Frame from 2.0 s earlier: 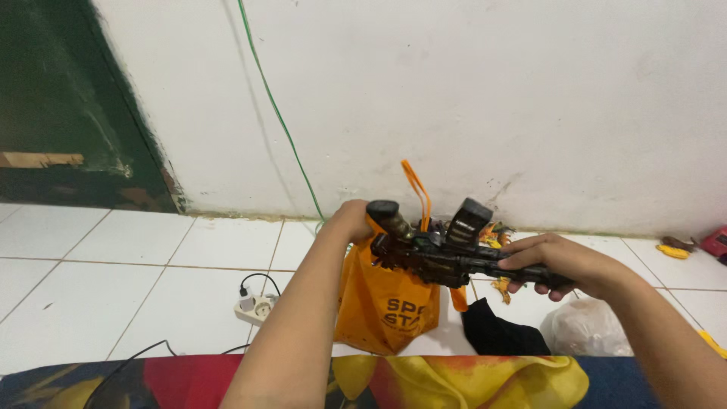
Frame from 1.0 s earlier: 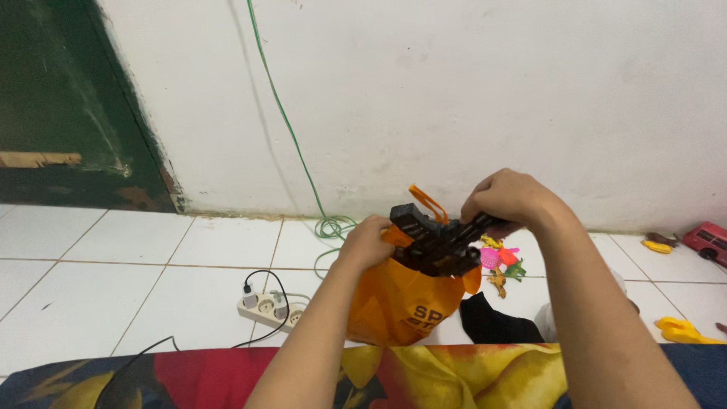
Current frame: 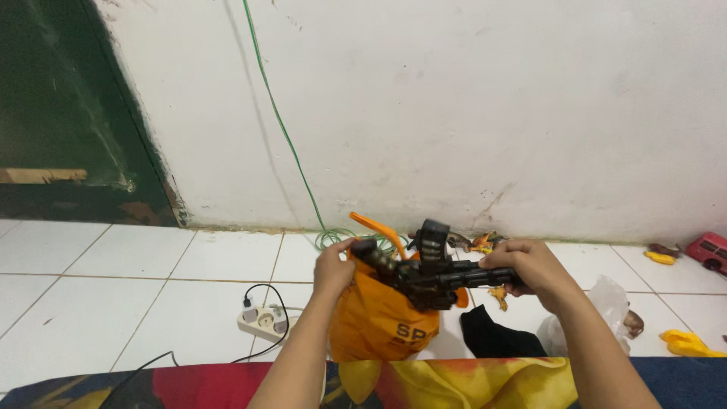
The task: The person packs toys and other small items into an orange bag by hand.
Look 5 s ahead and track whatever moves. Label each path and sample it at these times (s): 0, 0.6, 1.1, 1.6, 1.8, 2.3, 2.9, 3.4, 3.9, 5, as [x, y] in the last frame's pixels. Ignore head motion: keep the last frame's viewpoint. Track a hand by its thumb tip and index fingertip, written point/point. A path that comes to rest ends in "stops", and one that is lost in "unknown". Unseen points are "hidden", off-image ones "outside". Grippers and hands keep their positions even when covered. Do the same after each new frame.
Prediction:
orange tote bag: [384, 312] [390, 320] [392, 318] [379, 305] [384, 306] [400, 318] [384, 315] [393, 329] stops
black toy rifle: [432, 273] [412, 284] [414, 268] [425, 251] [420, 246] [408, 291] [378, 308] hidden hidden hidden
left hand: [348, 265]/[352, 243] [369, 269]/[376, 258] [383, 280]/[350, 253] [413, 330]/[368, 279] [426, 298]/[383, 266] [358, 266]/[332, 246] [334, 262]/[337, 252] [394, 297]/[380, 303] [401, 300]/[393, 301] [420, 270]/[420, 270]
right hand: [487, 260]/[490, 266] [424, 267]/[433, 263] [441, 244]/[448, 248] [448, 207]/[454, 212] [437, 216]/[442, 219] [421, 279]/[423, 279] [426, 299]/[425, 282] [406, 315]/[408, 302] [409, 316]/[409, 305] [427, 281]/[436, 279]

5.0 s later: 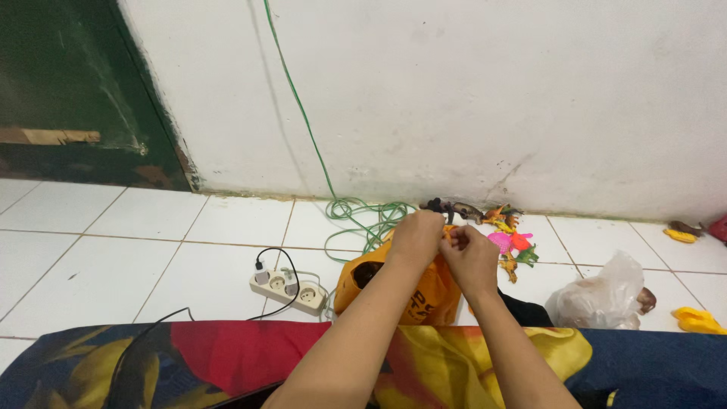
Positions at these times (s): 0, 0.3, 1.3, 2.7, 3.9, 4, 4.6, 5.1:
orange tote bag: [403, 286] [403, 284] [448, 285] [426, 284] [422, 278] [420, 274] [415, 284] [424, 287]
left hand: [435, 229]/[435, 229] [440, 239]/[430, 241] [463, 216]/[459, 206] [422, 225]/[415, 225] [418, 214]/[420, 219] [409, 209]/[414, 217] [447, 246]/[417, 206] [430, 269]/[418, 259]
right hand: [442, 239]/[451, 237] [443, 251]/[450, 241] [470, 226]/[477, 221] [465, 250]/[461, 240] [465, 205]/[467, 205] [471, 210]/[471, 206] [433, 260]/[450, 256] [424, 272]/[441, 268]

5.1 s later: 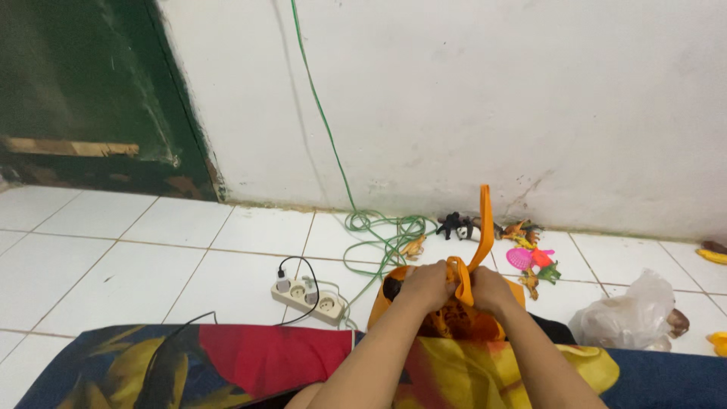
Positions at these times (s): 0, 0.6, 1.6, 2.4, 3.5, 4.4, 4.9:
orange tote bag: [449, 304] [455, 305] [465, 308] [431, 271] [435, 281] [465, 284] [454, 296]
black gorilla and panda figures: [457, 226] [457, 226] [457, 226] [457, 226] [490, 267] hidden hidden
left hand: [456, 286]/[443, 276] [448, 268]/[442, 249] [439, 219]/[430, 234] [432, 250]/[432, 245] [439, 234]/[437, 235] [450, 204]/[443, 213] [402, 236]/[403, 223]
right hand: [449, 289]/[465, 286] [483, 262]/[490, 250] [470, 405]/[461, 392] [518, 227]/[516, 224] [485, 291]/[505, 270] [495, 300]/[485, 268] [304, 355]/[287, 332]

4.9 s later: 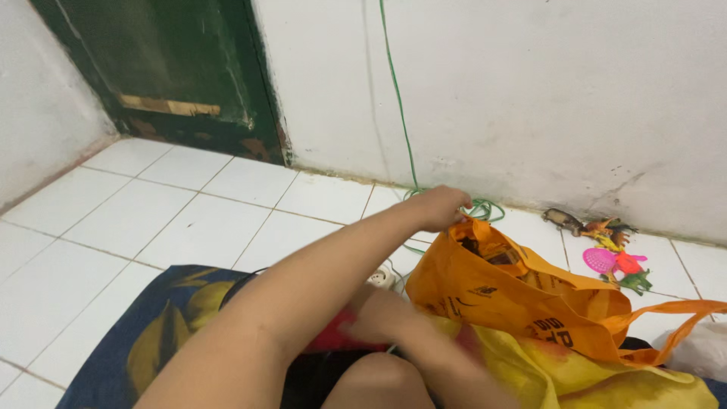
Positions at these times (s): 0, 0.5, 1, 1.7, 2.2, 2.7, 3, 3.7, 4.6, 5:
orange tote bag: [517, 295] [516, 300] [542, 286] [593, 240] [563, 273] [571, 266] [546, 269] [545, 261] [586, 223] [566, 248]
pink toy strainer with small colorful toys: [615, 267] [615, 267] [615, 267] [615, 267] [664, 301] outside [531, 247] [545, 295] [555, 307] [560, 312]
bunch of orange, yellow and gray animal figures: [599, 231] [599, 231] [599, 231] [599, 231] [599, 231] [599, 231] [599, 231] [599, 231] [638, 230] [645, 245]
left hand: [464, 222]/[467, 208] [441, 222]/[441, 203] [485, 166]/[475, 157] [604, 165]/[591, 166] [592, 194]/[588, 190] [584, 183]/[565, 191] [556, 166]/[543, 177] [540, 159]/[532, 159] [569, 169]/[578, 163] [594, 177]/[591, 178]
right hand: [344, 327]/[331, 301] [446, 269]/[442, 260] [709, 265]/[707, 261] [621, 278]/[648, 262] [620, 319]/[632, 311] outside [583, 226]/[566, 231] [542, 331]/[536, 327] [599, 230]/[622, 228] [613, 252]/[622, 238]

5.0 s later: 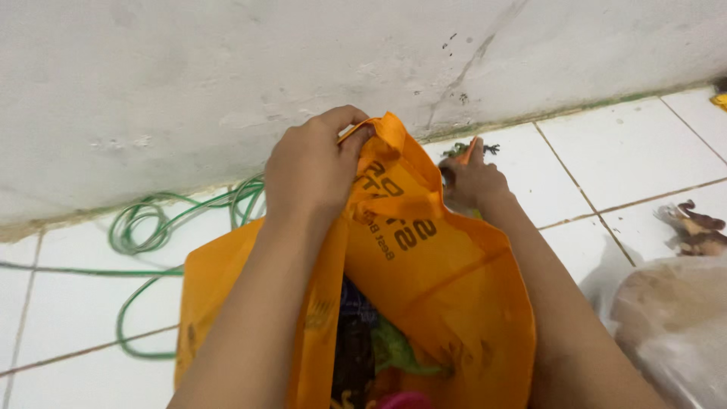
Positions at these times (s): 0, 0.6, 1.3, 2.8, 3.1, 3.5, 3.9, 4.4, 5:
orange tote bag: [369, 295] [363, 393] outside [345, 344] outside outside outside [325, 389] outside
bunch of orange, yellow and gray animal figures: [468, 159] [511, 272] outside outside outside hidden hidden hidden hidden
gray and dark green animal figures: hidden hidden outside [483, 260] [596, 300] hidden hidden hidden hidden
left hand: [369, 121]/[367, 120] [255, 208]/[266, 190] [61, 351]/[103, 301] [261, 196]/[237, 170] [172, 277]/[178, 292] outside [192, 207]/[210, 205] [256, 229]/[235, 222] [204, 311]/[169, 276]
right hand: [439, 183]/[442, 156] [511, 259]/[513, 249] [276, 395]/[282, 312] [469, 266]/[483, 253] [541, 298]/[603, 187] [524, 302]/[558, 280] [476, 330]/[492, 313] [483, 337]/[496, 321] outside/[466, 405]

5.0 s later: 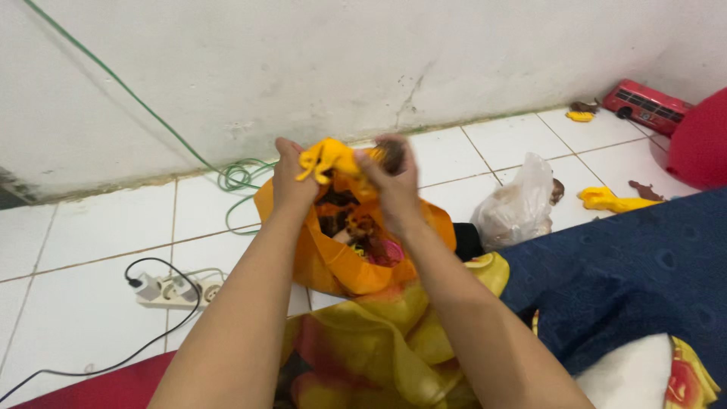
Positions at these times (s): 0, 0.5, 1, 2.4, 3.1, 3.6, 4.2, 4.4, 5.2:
orange tote bag: [352, 239] [316, 242] [330, 239] [318, 231] [323, 246] [372, 202] [440, 156] [447, 150] [401, 157]
yellow toy animal with brown figure: [344, 161] [266, 179] [274, 208] hidden hidden hidden hidden hidden [406, 182]
brown animal figure: [557, 191] [557, 191] [557, 191] [557, 191] [557, 191] [557, 191] [544, 192] [585, 172] [556, 187]
long yellow toy animal: [617, 202] [617, 202] [617, 202] [617, 202] [617, 202] [617, 202] [617, 202] [617, 202] [591, 185]
left hand: [308, 158]/[295, 150] [236, 161]/[236, 168] [276, 155]/[248, 188] [286, 192]/[289, 188] [260, 180]/[259, 166] [428, 134]/[422, 139] [536, 116]/[531, 130] [537, 114]/[532, 126] [396, 95]/[385, 93]
right hand: [363, 154]/[376, 143] [298, 201]/[309, 180] [283, 231]/[291, 214] [293, 234]/[296, 213] [490, 192]/[485, 189] [574, 195]/[594, 185] [535, 191]/[559, 178] [582, 177]/[604, 167] [548, 197]/[574, 175]

